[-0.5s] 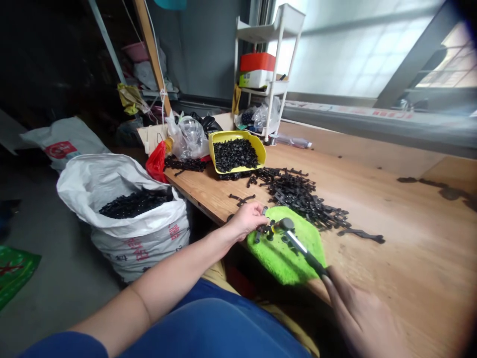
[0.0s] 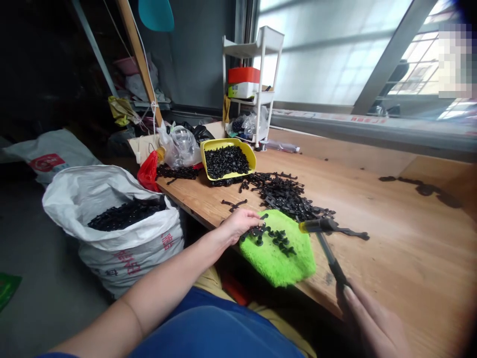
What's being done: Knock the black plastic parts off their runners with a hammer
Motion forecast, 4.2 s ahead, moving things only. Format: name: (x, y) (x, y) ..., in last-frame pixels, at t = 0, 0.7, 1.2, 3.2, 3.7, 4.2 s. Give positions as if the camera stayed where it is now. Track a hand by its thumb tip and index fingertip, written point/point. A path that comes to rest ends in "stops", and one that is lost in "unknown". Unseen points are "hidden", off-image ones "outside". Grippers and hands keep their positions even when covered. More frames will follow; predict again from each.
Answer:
hammer with yellow tip: (328, 253) (311, 247) (299, 244) (305, 255) hidden hidden
first bunch of black plastic runners: (257, 231) (261, 231) (261, 232) (251, 232) (249, 230) (245, 227)
left hand: (267, 224)/(265, 222) (270, 225)/(266, 224) (270, 224)/(265, 222) (260, 226)/(258, 228) (255, 224)/(256, 228) (252, 220)/(251, 223)

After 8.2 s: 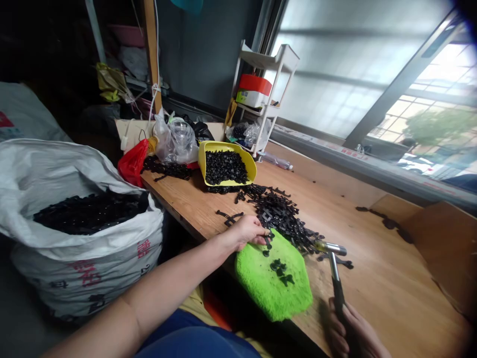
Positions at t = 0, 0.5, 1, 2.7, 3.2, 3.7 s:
hammer with yellow tip: (336, 278) hidden hidden hidden (392, 315) hidden
second bunch of black plastic runners: (230, 217) (230, 217) (230, 217) (230, 217) (227, 230) (267, 252)
left hand: (270, 233)/(265, 232) (272, 236)/(264, 231) (275, 236)/(263, 232) (231, 226)/(228, 208) (230, 223)/(231, 224) (274, 246)/(270, 242)

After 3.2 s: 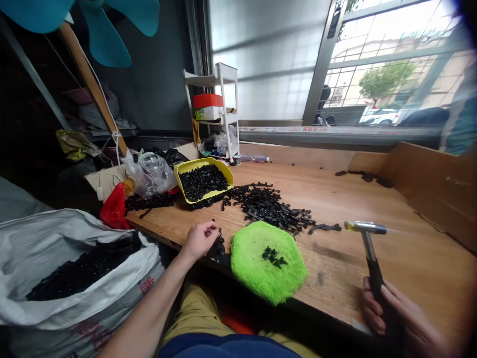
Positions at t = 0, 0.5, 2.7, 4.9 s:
hammer with yellow tip: (371, 259) hidden (296, 263) (317, 257)
second bunch of black plastic runners: (217, 239) (254, 245) (261, 247) (259, 253)
left hand: (217, 231)/(219, 232) (257, 238)/(255, 236) (261, 240)/(256, 240) (268, 245)/(263, 246)

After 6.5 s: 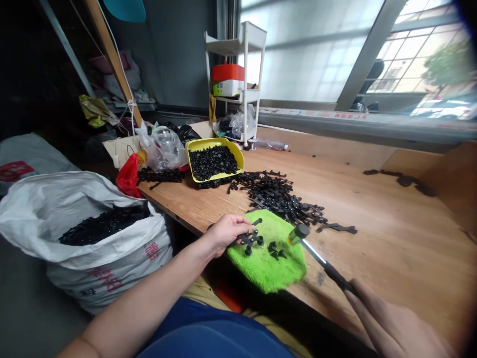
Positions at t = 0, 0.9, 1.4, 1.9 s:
hammer with yellow tip: (321, 261) (305, 257) (307, 260) (308, 255)
left hand: (258, 228)/(254, 230) (255, 238)/(255, 239) (255, 231)/(254, 234) (258, 231)/(256, 236)
right hand: (358, 298)/(346, 290) (329, 289)/(319, 280) (332, 295)/(322, 278) (329, 284)/(322, 277)

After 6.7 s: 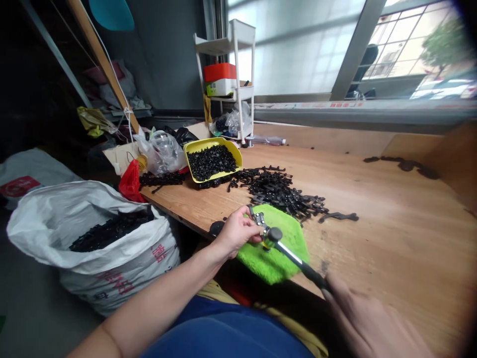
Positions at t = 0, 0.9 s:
hammer with yellow tip: (294, 260) (321, 264)
right hand: (334, 295)/(327, 287) (350, 308)/(335, 292)

